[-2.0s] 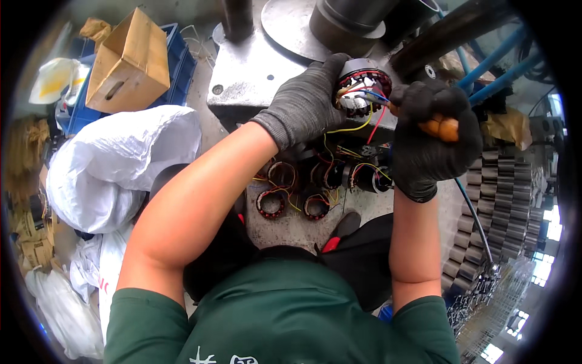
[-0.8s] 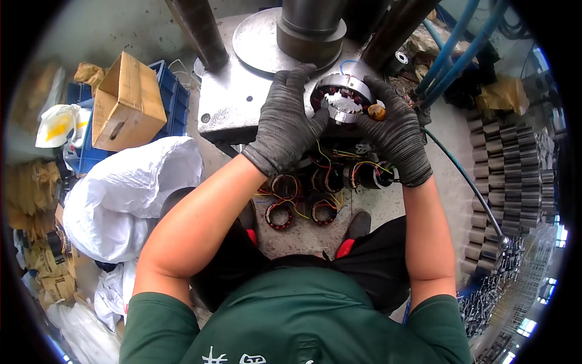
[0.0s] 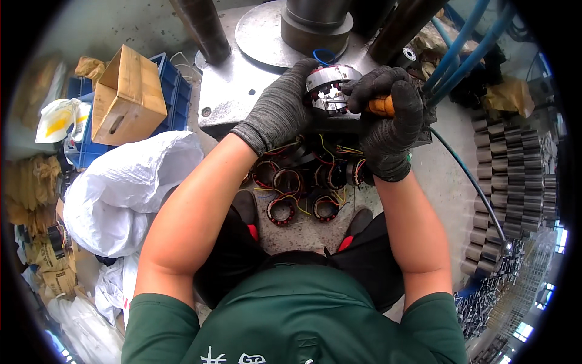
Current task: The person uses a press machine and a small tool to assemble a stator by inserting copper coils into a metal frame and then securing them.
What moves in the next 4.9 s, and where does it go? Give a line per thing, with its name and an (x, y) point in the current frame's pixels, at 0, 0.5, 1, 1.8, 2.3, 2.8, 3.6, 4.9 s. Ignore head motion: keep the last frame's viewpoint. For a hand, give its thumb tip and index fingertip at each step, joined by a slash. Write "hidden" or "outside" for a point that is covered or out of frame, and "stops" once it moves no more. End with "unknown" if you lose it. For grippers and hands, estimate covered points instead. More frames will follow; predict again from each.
small orange-handled tool: (375, 106) (374, 99) (388, 96) (359, 96) (413, 157) hidden hidden hidden
flat metal file with black and yellow handle: hidden hidden hidden hidden (400, 155) (401, 147) (409, 207) (364, 163)
left hand: (326, 114)/(314, 63) (334, 121)/(306, 75) (336, 111)/(308, 75) (342, 114)/(313, 73) (329, 111)/(310, 72) (326, 109)/(307, 75) (331, 112)/(323, 80) (321, 105)/(300, 64)
right hand: (414, 80)/(375, 82) (419, 72)/(379, 78) (412, 73)/(374, 71) (384, 70)/(358, 81) (403, 149)/(410, 150) (415, 140)/(409, 141) (413, 215)/(414, 206) (367, 195)/(371, 165)

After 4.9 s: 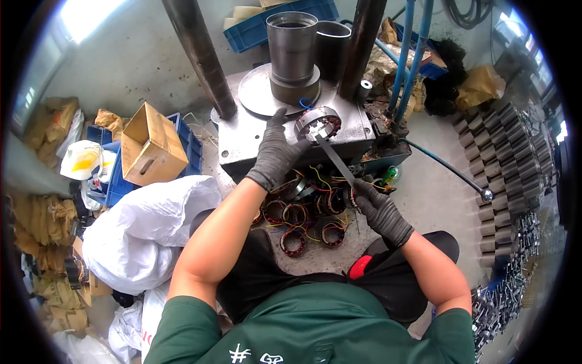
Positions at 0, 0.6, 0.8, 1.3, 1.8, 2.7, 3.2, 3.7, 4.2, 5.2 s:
stator ring with copper coils and colored wires: (318, 126) (323, 125) (319, 125) (320, 123) (321, 124) (322, 125) (323, 120) (325, 123) (333, 125) (333, 123)
flat metal file with black and yellow handle: (350, 177) (341, 168) (346, 176) (347, 173) (347, 173) (366, 186) (345, 173) (346, 174) (358, 159) (359, 166)
left hand: (308, 139)/(288, 112) (313, 144)/(301, 128) (312, 144)/(300, 127) (314, 142)/(301, 125) (318, 141)/(303, 125) (315, 144)/(304, 119) (320, 138)/(307, 119) (320, 140)/(308, 122) (323, 143)/(312, 126) (324, 141)/(312, 119)
right hand: (358, 202)/(356, 178) (342, 176)/(342, 155) (347, 188)/(344, 165) (346, 189)/(349, 160) (349, 189)/(349, 161) (370, 206)/(371, 182) (344, 181)/(344, 159) (343, 182)/(339, 162) (353, 172)/(352, 156) (361, 179)/(358, 156)

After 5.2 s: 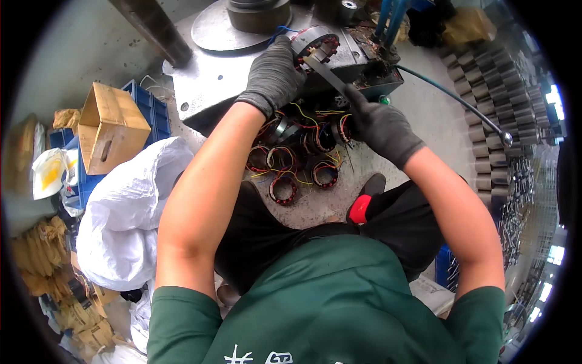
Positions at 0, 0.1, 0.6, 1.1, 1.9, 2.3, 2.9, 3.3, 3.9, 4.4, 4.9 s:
flat metal file with black and yellow handle: (353, 98) (348, 103) (345, 104) (347, 108) (350, 100) (341, 110) (333, 112) (341, 103) (365, 115) (330, 116) (338, 107)
right hand: (357, 113)/(351, 87) (343, 100)/(335, 74) (331, 97)/(328, 79) (337, 106)/(333, 83) (355, 114)/(348, 85) (326, 99)/(322, 78) (318, 99)/(320, 79) (342, 117)/(341, 88) (362, 126)/(362, 105) (323, 111)/(316, 97) (330, 101)/(326, 80)

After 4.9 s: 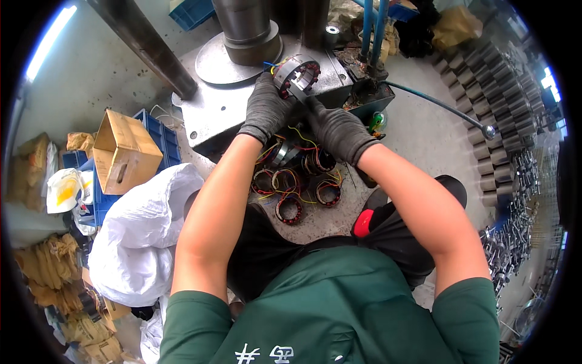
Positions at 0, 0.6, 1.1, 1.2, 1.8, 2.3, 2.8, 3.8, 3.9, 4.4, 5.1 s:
stator ring with copper coils and colored wires: (296, 76) (300, 76) (299, 74) (301, 74) (304, 74) (310, 73) (304, 76) (303, 90) (296, 95) (306, 96) (323, 73)
flat metal file with black and yellow handle: (329, 126) (331, 137) (335, 117) (336, 120) (340, 133) (341, 118) (393, 143) hidden hidden hidden hidden
left hand: (300, 94)/(281, 76) (301, 95)/(283, 79) (295, 94)/(276, 75) (295, 95)/(278, 76) (304, 97)/(283, 80) (305, 92)/(285, 73) (292, 96)/(278, 75) (306, 106)/(291, 75) (301, 104)/(277, 73) (294, 97)/(284, 85) (311, 122)/(310, 86)
right hand: (321, 122)/(316, 103) (326, 135)/(317, 118) (326, 116)/(321, 91) (334, 128)/(331, 102) (330, 133)/(320, 116) (323, 112)/(317, 94) (398, 149)/(397, 142) (327, 119)/(325, 74) (318, 123)/(314, 84) (313, 124)/(320, 93) (342, 96)/(336, 74)

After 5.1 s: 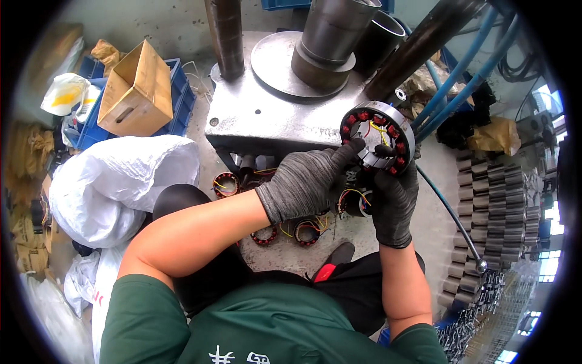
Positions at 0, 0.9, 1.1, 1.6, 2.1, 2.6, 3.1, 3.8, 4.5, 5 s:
stator ring with copper coils and colored wires: (377, 138) (371, 145) (356, 144) (346, 152) (345, 152) (343, 150) (340, 147) (342, 146) (370, 159) (382, 164)
left hand: (338, 176)/(358, 143) (353, 154)/(345, 135) (344, 151)/(330, 134) (332, 138)/(328, 127) (306, 118)/(322, 114) (303, 122)/(318, 114) (303, 121)/(316, 108) (305, 119)/(318, 108) (309, 140)/(318, 107) (349, 208)/(370, 175)
right hand: (384, 174)/(388, 145) (391, 178)/(374, 149) (374, 176)/(367, 145) (342, 192)/(386, 141) (346, 197)/(383, 140) (343, 195)/(383, 139) (342, 190)/(383, 137) (338, 192)/(383, 138) (414, 158)/(356, 139) (424, 166)/(379, 137)

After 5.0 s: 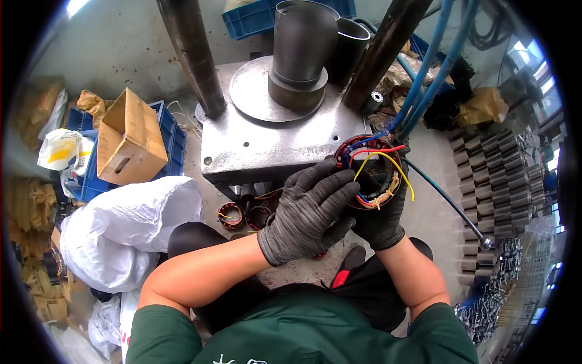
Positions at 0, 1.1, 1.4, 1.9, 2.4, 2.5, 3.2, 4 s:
stator ring with copper coils and colored wires: (367, 172) (364, 188) (360, 188) (360, 192) (350, 187) (348, 189) (335, 186) outside
left hand: (344, 219)/(357, 186) (346, 228)/(352, 199) (339, 231)/(347, 202) (337, 230)/(346, 207) (329, 218)/(339, 199) (327, 215)/(337, 198) (323, 222)/(328, 198) (317, 32)/(313, 14)
right hand: (410, 163)/(360, 147) (413, 167)/(360, 159) (395, 171)/(356, 161) (378, 175)/(356, 170) (384, 178)/(378, 162) (379, 181)/(376, 165) (363, 171)/(363, 162) (348, 177)/(350, 172)

